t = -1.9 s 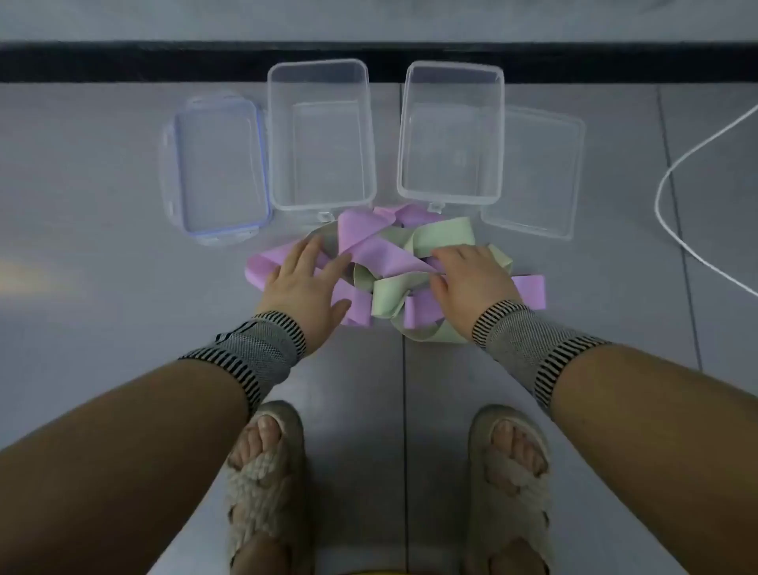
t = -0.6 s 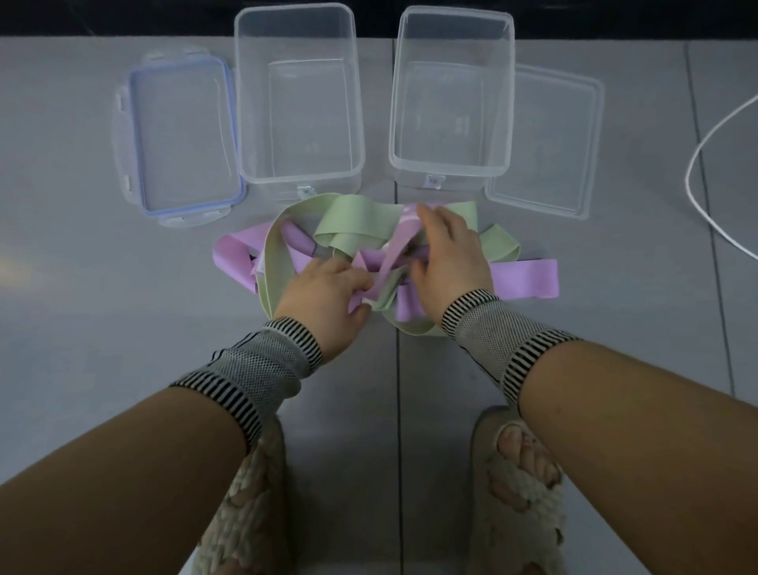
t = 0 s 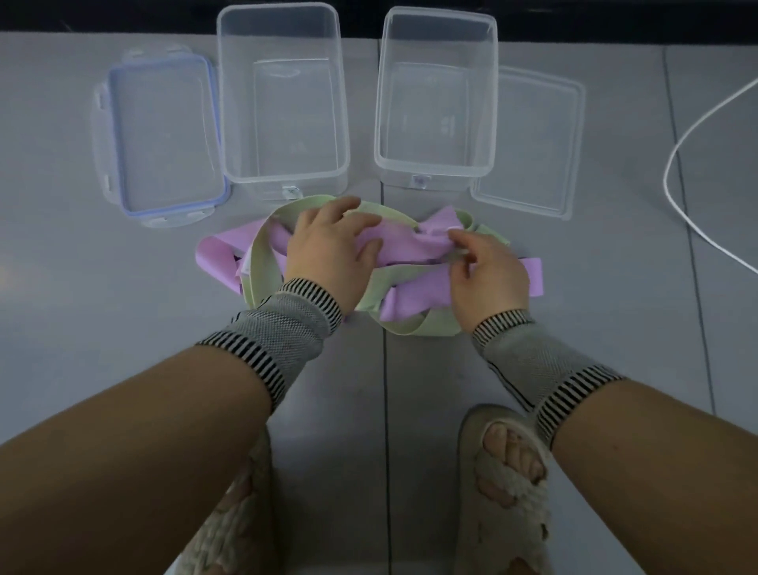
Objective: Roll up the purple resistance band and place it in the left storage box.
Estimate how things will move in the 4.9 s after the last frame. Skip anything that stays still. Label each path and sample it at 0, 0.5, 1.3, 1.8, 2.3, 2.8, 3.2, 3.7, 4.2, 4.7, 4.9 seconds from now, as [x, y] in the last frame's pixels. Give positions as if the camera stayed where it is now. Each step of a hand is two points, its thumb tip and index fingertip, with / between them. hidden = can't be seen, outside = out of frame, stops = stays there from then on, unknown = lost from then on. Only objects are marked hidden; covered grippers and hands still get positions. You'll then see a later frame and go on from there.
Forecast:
purple resistance band: [432, 290] [455, 285] [453, 264] [428, 224] [412, 244] [365, 226] [310, 245] [323, 222] [347, 258] [339, 258] [339, 258]
purple resistance band: [405, 242] [410, 212] [381, 197] stops
light green resistance band: [409, 322] [409, 322] [409, 322] [409, 322] [409, 322] [409, 322] [409, 322] [409, 322] [434, 318] [417, 319] [417, 319]
left hand: [374, 234]/[375, 215] [397, 293]/[398, 243] [451, 305]/[423, 265] [362, 208]/[364, 209] [355, 203]/[347, 177] [315, 183]/[317, 183] [231, 223]/[233, 229] [211, 218]/[213, 223] [262, 243]/[257, 245] [278, 252]/[273, 250] [283, 259]/[279, 256]
right hand: [462, 251]/[453, 229] [487, 294]/[496, 271] [465, 236]/[473, 254] [471, 215]/[481, 214] [454, 236]/[462, 244] [455, 227]/[453, 223] [392, 285]/[391, 277] [416, 210]/[416, 211] [478, 263]/[478, 261] [413, 257]/[425, 256] [401, 262]/[407, 261]

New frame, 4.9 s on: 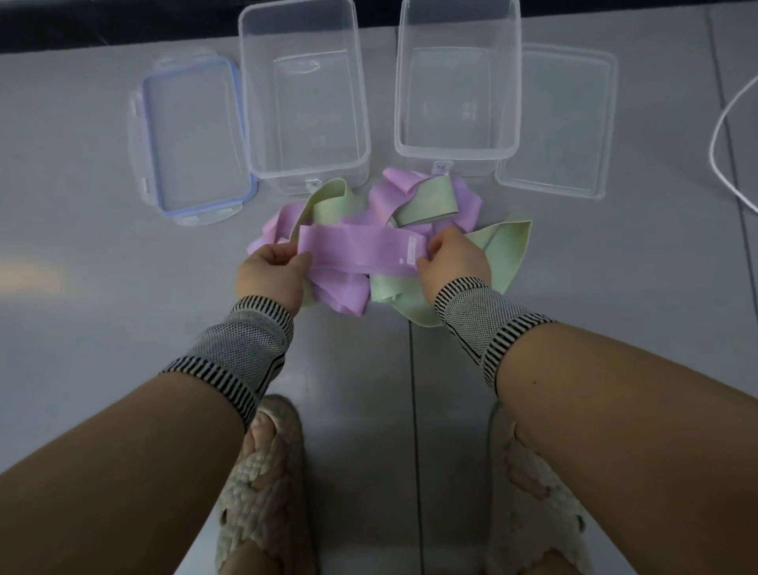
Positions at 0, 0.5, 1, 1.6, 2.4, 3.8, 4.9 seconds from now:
purple resistance band: [361, 249] [452, 273] [441, 269] [418, 258] [437, 160] hidden hidden
left hand: [308, 252]/[304, 248] [357, 253]/[344, 245] [336, 242]/[337, 231] [310, 241]/[318, 243] [435, 195]/[428, 159] unknown
right hand: [424, 251]/[430, 250] [541, 269]/[540, 267] [537, 272]/[538, 264] [512, 277]/[520, 275] [444, 144]/[441, 138] unknown

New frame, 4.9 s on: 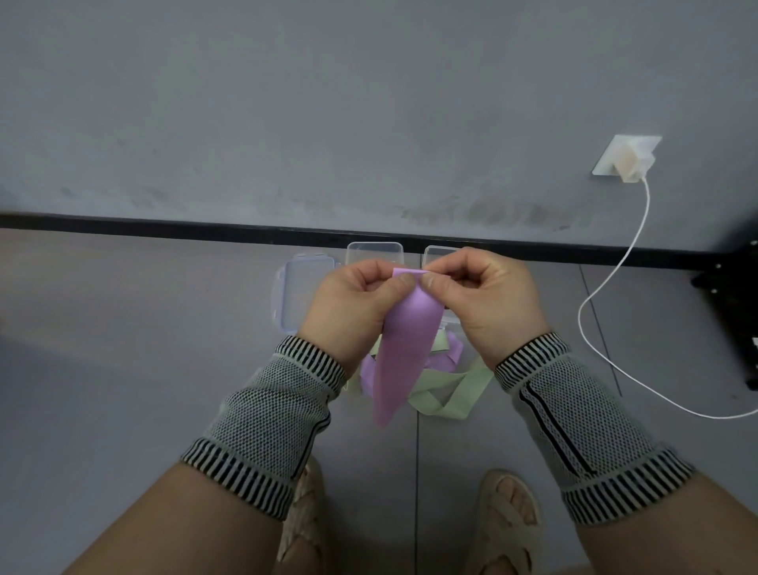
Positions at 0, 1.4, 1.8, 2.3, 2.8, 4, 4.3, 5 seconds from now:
purple resistance band: [409, 328] [414, 320] [419, 335] [420, 326] [424, 329] [424, 322] [429, 325] [437, 321]
left hand: [411, 279]/[423, 277] [414, 271]/[424, 288] [414, 275]/[425, 282] [414, 288]/[429, 281] [425, 287]/[428, 273] [415, 288]/[419, 273] [425, 287]/[421, 275] [421, 280]/[418, 264]
right hand: [421, 276]/[421, 274] [428, 268]/[424, 277] [431, 274]/[434, 282] [432, 292]/[441, 280] [433, 284]/[439, 275] [426, 284]/[432, 280] [429, 282]/[439, 276] [443, 272]/[443, 268]

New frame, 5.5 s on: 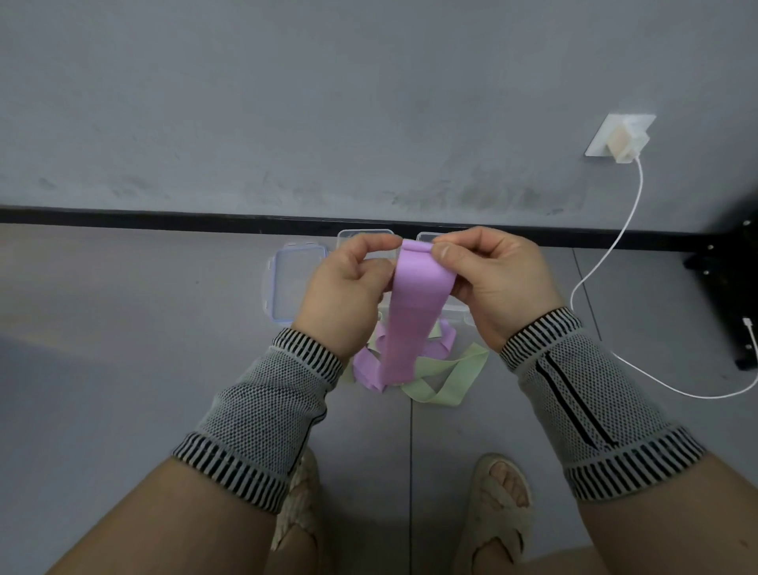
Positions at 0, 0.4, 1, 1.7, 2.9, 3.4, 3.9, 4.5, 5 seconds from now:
purple resistance band: [416, 300] [427, 280] [434, 283] [419, 291] [410, 306] [403, 289] [410, 304] [417, 310] [406, 298]
left hand: [387, 263]/[402, 249] [402, 267]/[411, 253] [409, 265]/[422, 248] [411, 258]/[410, 262] [401, 265]/[418, 246] [395, 251]/[398, 245] [401, 256]/[406, 246] [415, 266]/[404, 255] [401, 257]/[404, 275]
right hand: [431, 251]/[435, 250] [445, 239]/[446, 239] [452, 235]/[453, 232] [445, 236]/[449, 233] [428, 261]/[426, 255] [450, 239]/[437, 230] [428, 263]/[428, 254] [430, 267]/[428, 281] [422, 272]/[430, 276]

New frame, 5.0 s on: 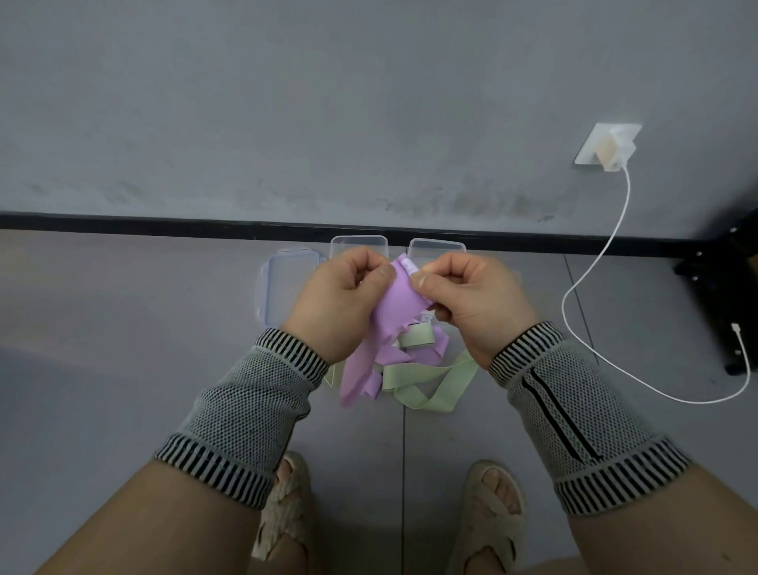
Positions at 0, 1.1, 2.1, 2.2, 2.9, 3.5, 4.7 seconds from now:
left hand: [388, 265]/[391, 283] [387, 284]/[382, 302] [403, 266]/[387, 272] [400, 269]/[391, 269] [395, 275]/[396, 274] [376, 276]/[376, 293] [381, 269]/[379, 295]
right hand: [409, 280]/[416, 284] [413, 293]/[404, 292] [393, 290]/[417, 286] [390, 292]/[415, 287] [399, 299]/[389, 291] [419, 291]/[407, 279] [406, 300]/[424, 292]

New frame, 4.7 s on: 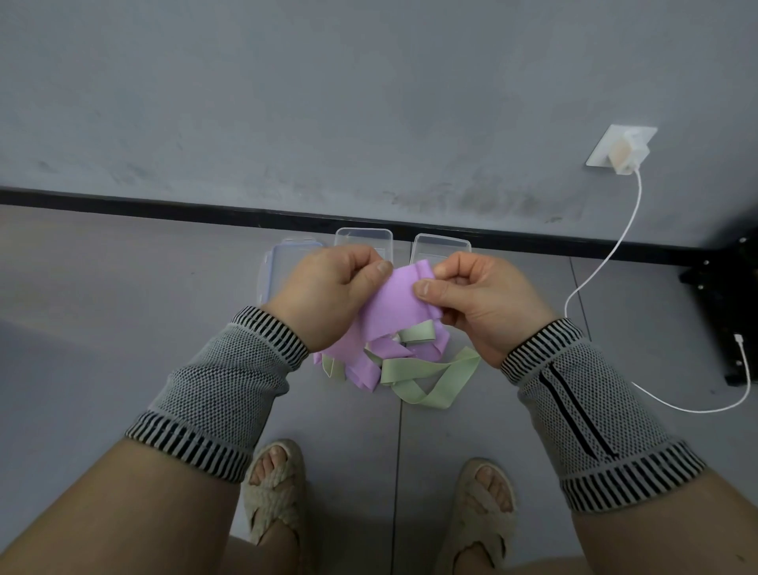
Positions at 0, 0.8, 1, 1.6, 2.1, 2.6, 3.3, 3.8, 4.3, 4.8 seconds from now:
purple resistance band: [394, 302] [390, 295] [396, 297] [385, 302] [382, 298] [383, 309] [372, 283] [370, 293] [379, 300] [382, 300]
left hand: [387, 260]/[385, 286] [386, 263]/[375, 278] [387, 268]/[377, 282] [396, 252]/[394, 263] [393, 260]/[398, 256] [404, 265]/[401, 259] [381, 249]/[385, 241] [379, 260]/[385, 253] [393, 269]/[388, 239] [371, 281]/[376, 270]
right hand: [411, 292]/[430, 285] [427, 280]/[413, 281] [423, 283]/[423, 286] [395, 289]/[423, 281] [400, 280]/[390, 285] [397, 293]/[397, 282] [394, 297]/[388, 269] [400, 287]/[398, 277] [389, 318]/[388, 255] [402, 309]/[397, 262]

